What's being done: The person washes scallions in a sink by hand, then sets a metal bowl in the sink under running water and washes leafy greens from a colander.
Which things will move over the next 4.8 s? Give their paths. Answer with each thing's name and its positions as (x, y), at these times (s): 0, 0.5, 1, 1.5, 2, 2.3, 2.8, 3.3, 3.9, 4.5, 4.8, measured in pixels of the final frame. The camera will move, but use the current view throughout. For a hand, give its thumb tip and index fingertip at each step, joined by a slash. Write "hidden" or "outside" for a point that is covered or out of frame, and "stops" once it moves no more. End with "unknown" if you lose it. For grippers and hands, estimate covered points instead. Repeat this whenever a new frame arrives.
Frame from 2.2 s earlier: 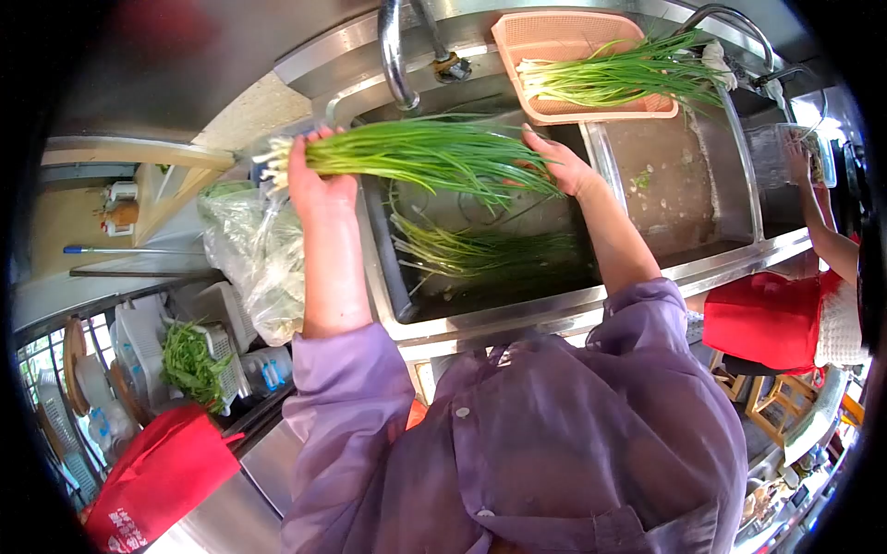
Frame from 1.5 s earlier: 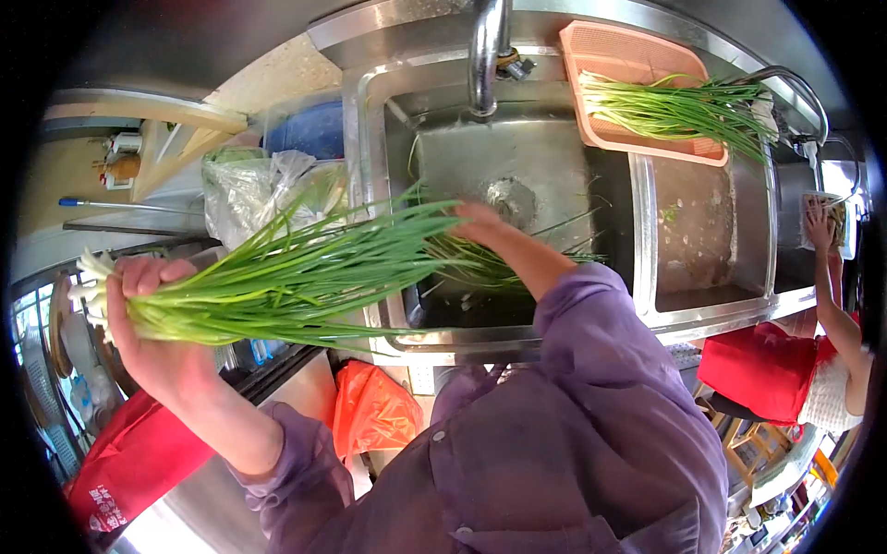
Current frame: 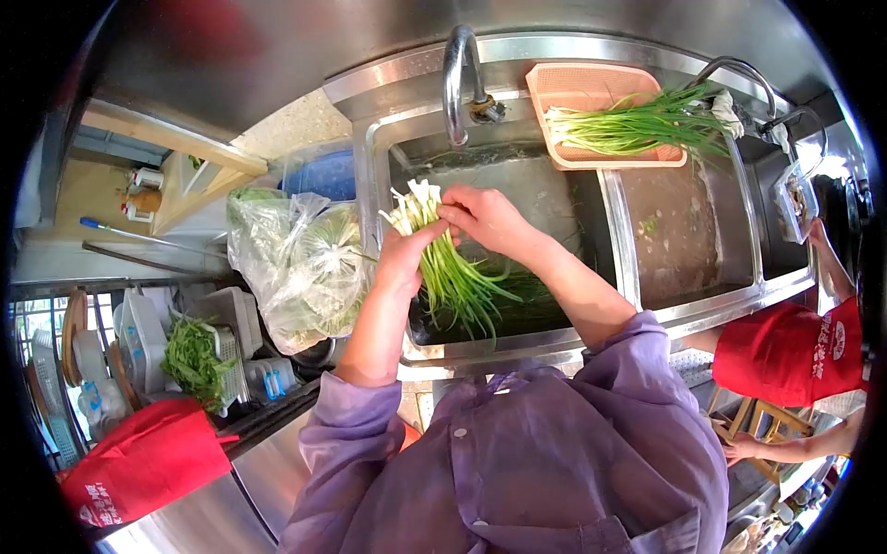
large bunch of scallions: (441, 260) (414, 266) (425, 262) (329, 247) (349, 257) (367, 252) (387, 259) (393, 268) (432, 264) (427, 256) (406, 252)
small handful of scallions: hidden hidden hidden hidden (529, 245) (516, 256) (518, 215) (508, 239) (524, 222) (508, 252) hidden
left hand: (443, 223)/(440, 207) (409, 234)/(408, 218) (431, 227)/(423, 214) (298, 211)/(300, 200) (319, 232)/(324, 222) (351, 231)/(352, 219) (375, 239)/(376, 225) (387, 249)/(386, 237) (425, 231)/(417, 221) (425, 224)/(418, 197) (373, 208)/(375, 208)
right hand: (447, 209)/(452, 204) (493, 187)/(502, 185) (454, 192)/(461, 195) (479, 233)/(487, 232) (507, 197)/(511, 196) (493, 233)/(500, 230) (510, 191)/(494, 194) (496, 221)/(498, 213) (511, 204)/(503, 199) (448, 248)/(443, 234) (455, 261)/(460, 251)

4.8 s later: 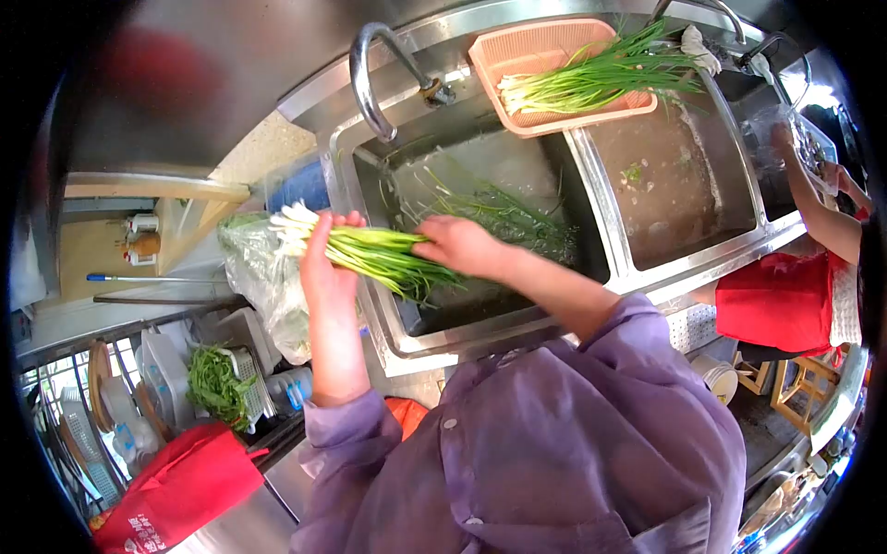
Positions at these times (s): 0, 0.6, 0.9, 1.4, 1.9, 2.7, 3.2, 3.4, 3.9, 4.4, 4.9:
large bunch of scallions: (367, 252) (357, 249) (346, 246) (350, 284) (367, 269) (356, 253) (287, 270) (275, 277) (382, 242) (408, 241) (323, 256)
left hand: (326, 218)/(329, 217) (269, 215)/(273, 220) (261, 229)/(267, 231) (288, 254)/(294, 257) (331, 239)/(334, 237) (315, 220)/(309, 215) (210, 265)/(217, 255) (210, 277)/(215, 266) (378, 214)/(367, 195) (391, 201)/(384, 196) (272, 234)/(272, 231)
right hand: (417, 252)/(424, 241) (447, 222)/(436, 243) (491, 224)/(496, 212) (470, 157)/(478, 155) (482, 173)/(480, 181) (461, 221)/(466, 231) (472, 200)/(476, 191) (460, 236)/(462, 232) (453, 146)/(441, 163) (403, 202)/(417, 219) (479, 199)/(487, 210)

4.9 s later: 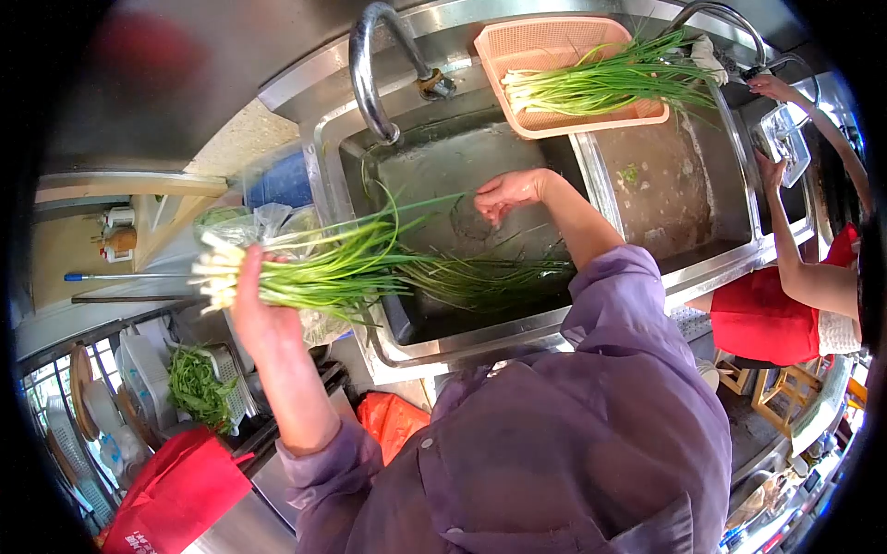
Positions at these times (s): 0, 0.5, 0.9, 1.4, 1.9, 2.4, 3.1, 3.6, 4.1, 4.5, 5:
large bunch of scallions: (312, 274) (281, 304) (281, 300) (394, 246) (342, 269) (391, 280) (401, 268) (306, 268) (255, 285) (358, 267) (422, 251)
left hand: (253, 251)/(252, 246) (212, 291)/(214, 278) (227, 291)/(226, 277) (378, 211)/(378, 195) (304, 251)/(294, 238) (388, 248)/(377, 221) (383, 223)/(381, 212) (255, 241)/(251, 232) (178, 283)/(176, 267) (346, 231)/(339, 210) (408, 204)/(400, 184)
right hand: (477, 204)/(485, 215) (459, 213)/(465, 207) (483, 187)/(478, 184) (438, 213)/(424, 212) (492, 218)/(497, 216) (444, 191)/(445, 203) (410, 246)/(419, 245) (482, 210)/(485, 218) (465, 219)/(472, 217) (456, 172)/(448, 180) (415, 213)/(423, 214)

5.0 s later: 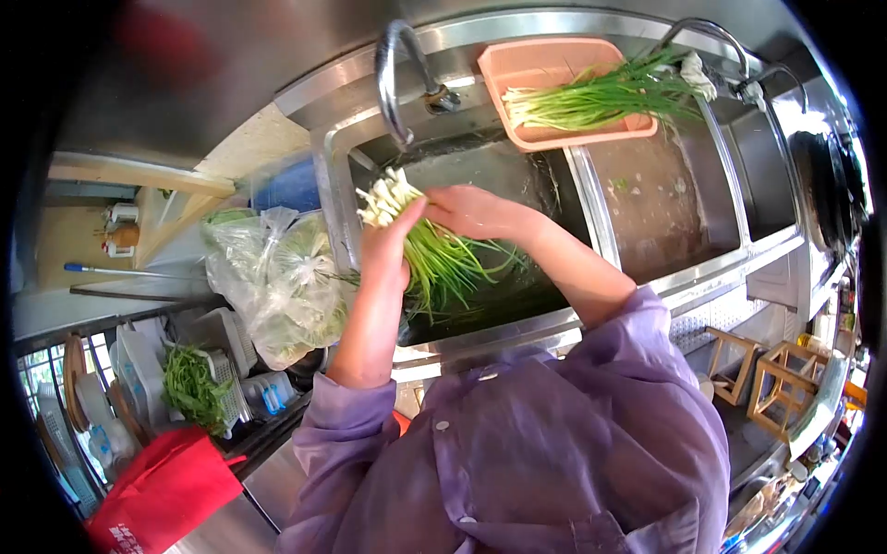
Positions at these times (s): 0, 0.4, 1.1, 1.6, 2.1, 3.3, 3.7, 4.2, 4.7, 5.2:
large bunch of scallions: (427, 247) (386, 232) (341, 250) (445, 238) (390, 291) (409, 272) (329, 276) (297, 280) (304, 271) (322, 268)
small handful of scallions: hidden hidden hidden hidden hidden hidden (454, 311) (493, 249) stops
left hand: (416, 202)/(409, 185) (355, 192)/(349, 185) (297, 222)/(292, 216) (466, 231)/(454, 203) (388, 285)/(383, 278) (408, 251)/(400, 233) (302, 254)/(301, 245) (263, 259)/(266, 246) (270, 257)/(268, 246) (290, 257)/(285, 248)
right hand: (421, 211)/(428, 214) (430, 225)/(438, 218) (492, 233)/(491, 230) (461, 214)/(450, 193) (385, 186)/(375, 181) (437, 212)/(426, 215) (472, 260)/(478, 249) (480, 233)/(484, 230) (456, 219)/(461, 214) (459, 228)/(463, 222)

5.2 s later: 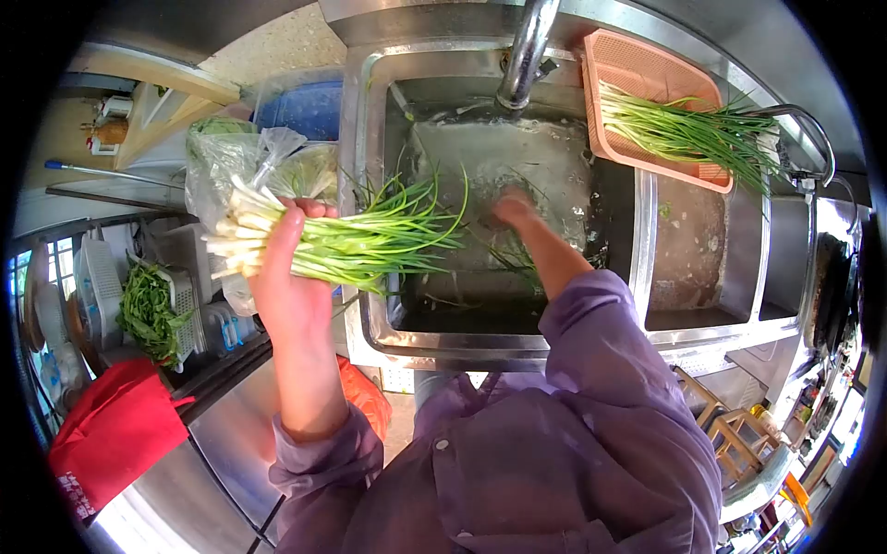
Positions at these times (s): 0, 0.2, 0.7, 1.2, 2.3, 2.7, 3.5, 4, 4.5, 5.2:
large bunch of scallions: (337, 242) (337, 250) (462, 238) (464, 243) (256, 235) (356, 243) (417, 220) (353, 211) (286, 239) (474, 243)
small handful of scallions: (516, 242) (518, 214) (501, 196) hidden hidden hidden hidden hidden hidden hidden
left hand: (294, 216)/(289, 200) (295, 227)/(290, 208) (469, 201)/(450, 176) (472, 188)/(450, 163) (118, 215)/(129, 191) (307, 187)/(294, 162) (362, 141)/(350, 129) (253, 135)/(260, 125) (187, 197)/(203, 184) (471, 193)/(458, 162)
right hand: (490, 208)/(494, 202) (498, 181)/(491, 179) (489, 187)/(469, 178) (476, 220)/(479, 213) (443, 234)/(443, 229) (531, 175)/(523, 177) (519, 226)/(521, 239) (522, 238)/(510, 242) (500, 283)/(498, 276) (532, 194)/(508, 208)

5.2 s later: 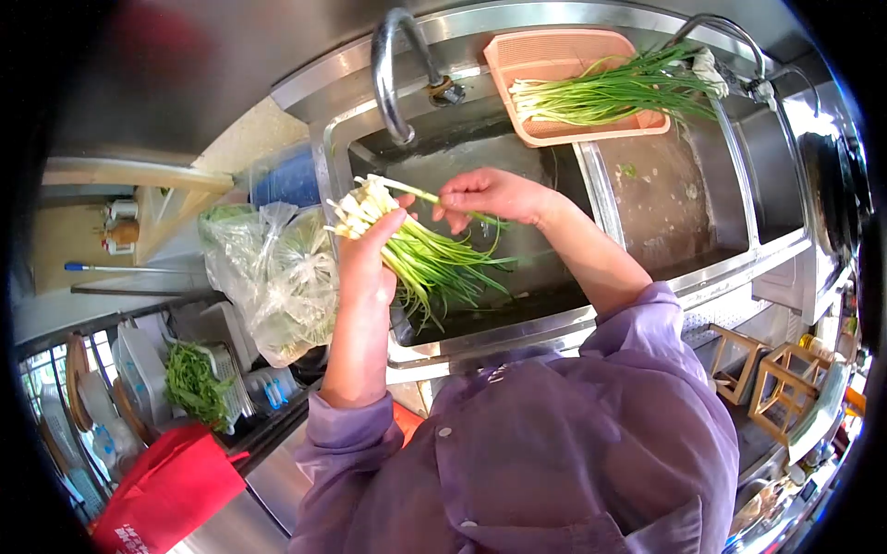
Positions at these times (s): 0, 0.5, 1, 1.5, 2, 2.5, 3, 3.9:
large bunch of scallions: (416, 249) (405, 250) (399, 254) (354, 257) (317, 274) (307, 281) (267, 295) (413, 258)
left hand: (399, 214)/(389, 194) (384, 216)/(375, 202) (389, 225)/(373, 205) (319, 232)/(303, 218) (259, 257)/(261, 246) (230, 267)/(236, 256) (189, 298)/(192, 280) (395, 216)/(381, 198)
right hand: (448, 199)/(438, 216) (420, 233)/(415, 226) (417, 233)/(416, 223) (441, 225)/(445, 216) (538, 238)/(538, 236) (498, 193)/(489, 188) (487, 274)/(490, 273) (421, 221)/(416, 208)

